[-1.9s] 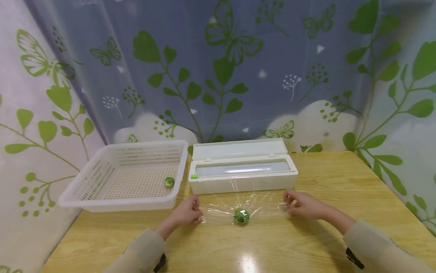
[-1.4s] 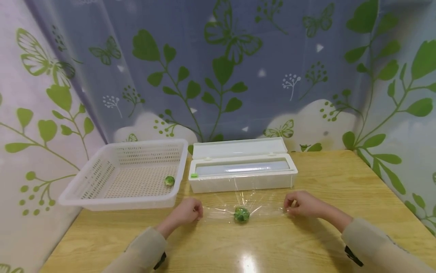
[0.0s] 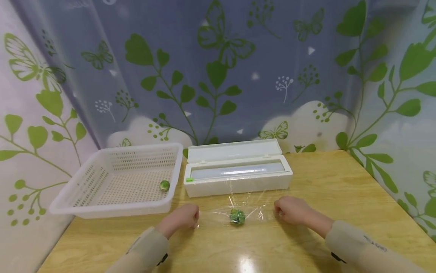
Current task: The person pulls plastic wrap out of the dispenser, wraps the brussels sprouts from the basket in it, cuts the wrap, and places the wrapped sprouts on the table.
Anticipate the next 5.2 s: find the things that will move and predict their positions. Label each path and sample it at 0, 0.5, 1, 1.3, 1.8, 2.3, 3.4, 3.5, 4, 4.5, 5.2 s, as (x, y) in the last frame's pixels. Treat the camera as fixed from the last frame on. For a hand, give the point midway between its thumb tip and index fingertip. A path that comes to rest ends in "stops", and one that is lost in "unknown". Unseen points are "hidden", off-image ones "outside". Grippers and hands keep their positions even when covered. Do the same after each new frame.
green brussels sprout: (237, 217) (237, 216) (237, 215) (237, 214) (238, 217) (238, 217) (235, 213) (235, 213) (233, 211) (233, 206) (233, 202)
clear plastic wrap sheet: (237, 209) (237, 209) (236, 208) (237, 207) (237, 210) (238, 209) (234, 204) (234, 203) (232, 202) (229, 201) (229, 200)
left hand: (196, 217) (197, 218) (197, 219) (197, 217) (200, 214) (231, 219) (230, 213) (230, 213) (229, 210) (224, 207) (227, 200)
right hand: (278, 209) (278, 210) (280, 209) (278, 210) (277, 206) (254, 212) (239, 212) (238, 211) (237, 208) (237, 205) (236, 202)

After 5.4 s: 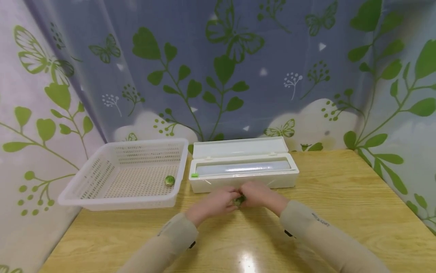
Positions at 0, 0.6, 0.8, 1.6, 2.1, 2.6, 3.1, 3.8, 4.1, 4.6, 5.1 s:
clear plastic wrap sheet: (238, 196) (245, 197) (246, 199) (241, 198) (240, 198) (240, 198) (240, 198) (266, 196) stops
left hand: (239, 199) (237, 198) (236, 199) (214, 203) (207, 200) (202, 200) (207, 190) (205, 170) (203, 170) (201, 170) (199, 172)
right hand: (240, 199) (247, 195) (259, 199) (272, 198) (274, 194) (275, 195) (275, 195) (267, 190) (257, 186) (233, 175) (206, 173)

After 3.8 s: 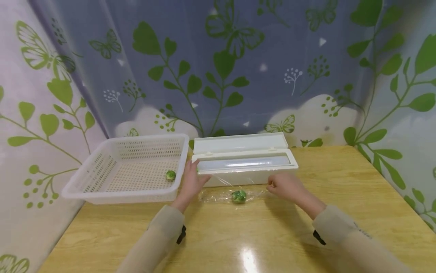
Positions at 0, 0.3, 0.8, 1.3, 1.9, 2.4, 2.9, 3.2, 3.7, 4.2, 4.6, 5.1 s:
right hand: (266, 185) (257, 182) (233, 171) (207, 168) (197, 169) (196, 170) (202, 172) stops

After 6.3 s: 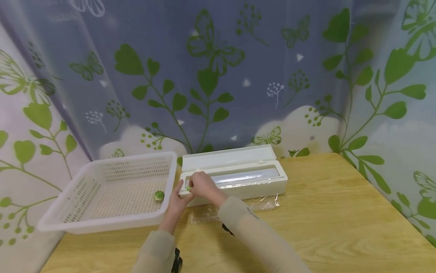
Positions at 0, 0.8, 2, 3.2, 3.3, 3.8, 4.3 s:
green slide cutter: (189, 188) (192, 188) (201, 187) (222, 183) (225, 182) (230, 182) (235, 181)
right hand: (193, 187) (197, 187) (206, 185) (222, 181) (225, 182) (230, 181) (234, 180)

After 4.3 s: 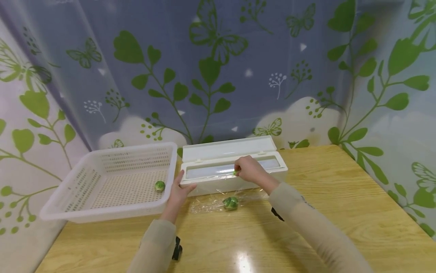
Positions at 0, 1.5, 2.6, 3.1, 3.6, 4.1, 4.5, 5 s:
green slide cutter: (236, 173) (259, 169) (262, 169) (276, 167) (278, 167) (281, 166) stops
right hand: (235, 171) (256, 169) (260, 168) (273, 167) (275, 166) (279, 165) stops

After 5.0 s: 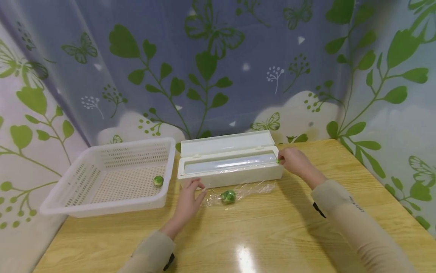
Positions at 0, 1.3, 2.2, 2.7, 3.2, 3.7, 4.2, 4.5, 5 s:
left hand: (206, 187) (204, 197) (191, 201) (191, 202) (198, 199) (224, 193) (225, 199) (226, 198) (228, 195)
right hand: (277, 161) (266, 183) (264, 191) (265, 190) (253, 188) (229, 192) (226, 198) (228, 197) (230, 197)

